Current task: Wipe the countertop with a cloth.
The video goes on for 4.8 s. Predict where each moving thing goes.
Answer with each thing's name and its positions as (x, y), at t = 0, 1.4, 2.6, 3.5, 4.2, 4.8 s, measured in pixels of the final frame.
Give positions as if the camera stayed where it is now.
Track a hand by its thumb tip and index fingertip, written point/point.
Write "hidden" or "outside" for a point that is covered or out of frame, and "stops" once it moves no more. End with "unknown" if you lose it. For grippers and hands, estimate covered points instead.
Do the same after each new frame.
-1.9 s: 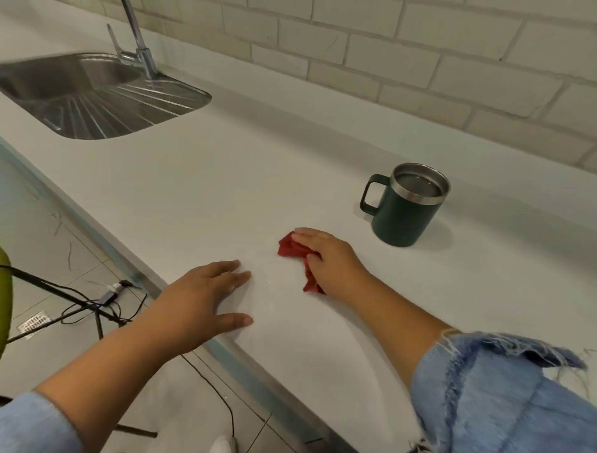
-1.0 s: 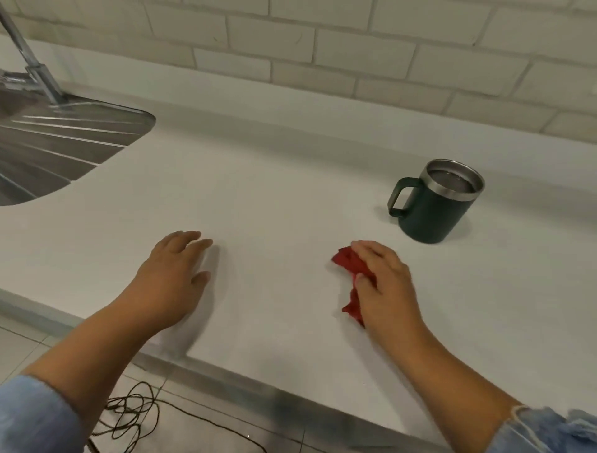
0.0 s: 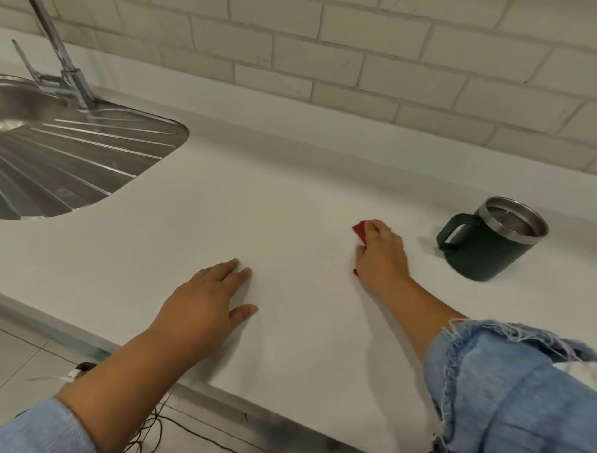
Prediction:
red cloth: (361, 235) (243, 241) (228, 245) (331, 298) (255, 326) (241, 284)
left hand: (257, 299)/(250, 259) (220, 268)/(203, 230) (180, 260)/(160, 226) (177, 259)/(158, 228) (175, 260)/(158, 231) (243, 314)/(266, 290)
right hand: (363, 244)/(371, 221) (254, 236)/(229, 225) (246, 239)/(210, 238) (333, 283)/(315, 253) (239, 314)/(265, 268) (334, 294)/(335, 270)

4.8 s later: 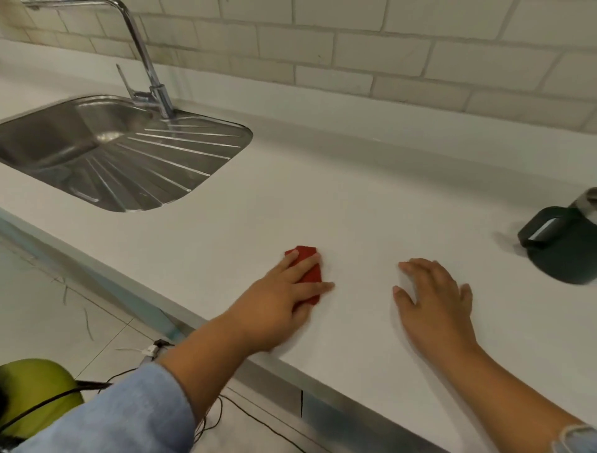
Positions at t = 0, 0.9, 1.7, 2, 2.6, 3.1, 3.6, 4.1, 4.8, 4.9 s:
red cloth: (309, 273) (273, 236) (318, 244) (240, 190) (282, 252) (150, 208) (311, 233) (229, 165) (231, 157) (217, 161)
left hand: (311, 301)/(332, 280) (270, 248)/(283, 229) (305, 262)/(326, 249) (238, 208)/(247, 193) (273, 274)/(292, 257) (153, 221)/(161, 206) (307, 256)/(318, 236) (235, 178)/(239, 166) (233, 167)/(236, 158) (219, 168)/(223, 159)
right hand: (400, 288)/(401, 264) (400, 288)/(397, 266) (372, 255)/(373, 237) (372, 255)/(372, 238) (372, 255)/(373, 239) (372, 256)/(372, 240) (370, 258)/(372, 248) (331, 216)/(333, 198) stops

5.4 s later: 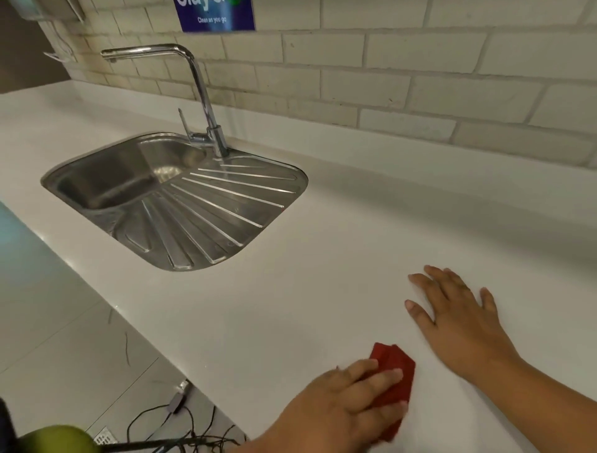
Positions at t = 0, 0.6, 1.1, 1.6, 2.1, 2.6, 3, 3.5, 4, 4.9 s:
red cloth: (393, 385) (184, 258) (386, 376) (275, 364) (228, 263) (238, 241) (280, 244) (239, 243) outside outside
left hand: (381, 434)/(398, 416) (178, 269)/(192, 256) (379, 405)/(399, 367) (263, 406)/(287, 373) (224, 284)/(239, 265) (233, 242)/(235, 239) (278, 246)/(283, 242) (234, 244)/(238, 239) outside outside
right hand: (415, 300)/(414, 271) (415, 302)/(414, 274) (413, 301)/(414, 275) (417, 301)/(416, 274) (416, 301)/(414, 275) (415, 300)/(413, 274) (415, 299)/(413, 272) (414, 301)/(412, 275) (590, 325)/(568, 300) outside

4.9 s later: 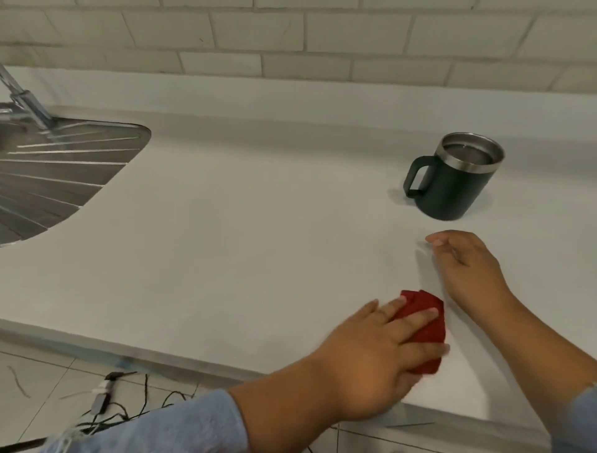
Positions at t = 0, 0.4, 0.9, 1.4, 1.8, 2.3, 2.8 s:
red cloth: (422, 330) (215, 213) (171, 225) (79, 209) (236, 226) (108, 194) (288, 215)
left hand: (417, 367)/(442, 339) (223, 231)/(228, 214) (180, 247)/(189, 227) (90, 218)/(94, 211) (235, 250)/(249, 231) (108, 201)/(114, 197) (277, 176)/(291, 177)
right hand: (439, 239)/(426, 236) (399, 247)/(396, 231) (374, 248)/(372, 225) (375, 249)/(372, 228) (374, 248)/(371, 227) (373, 249)/(370, 226) (297, 189)/(306, 167)

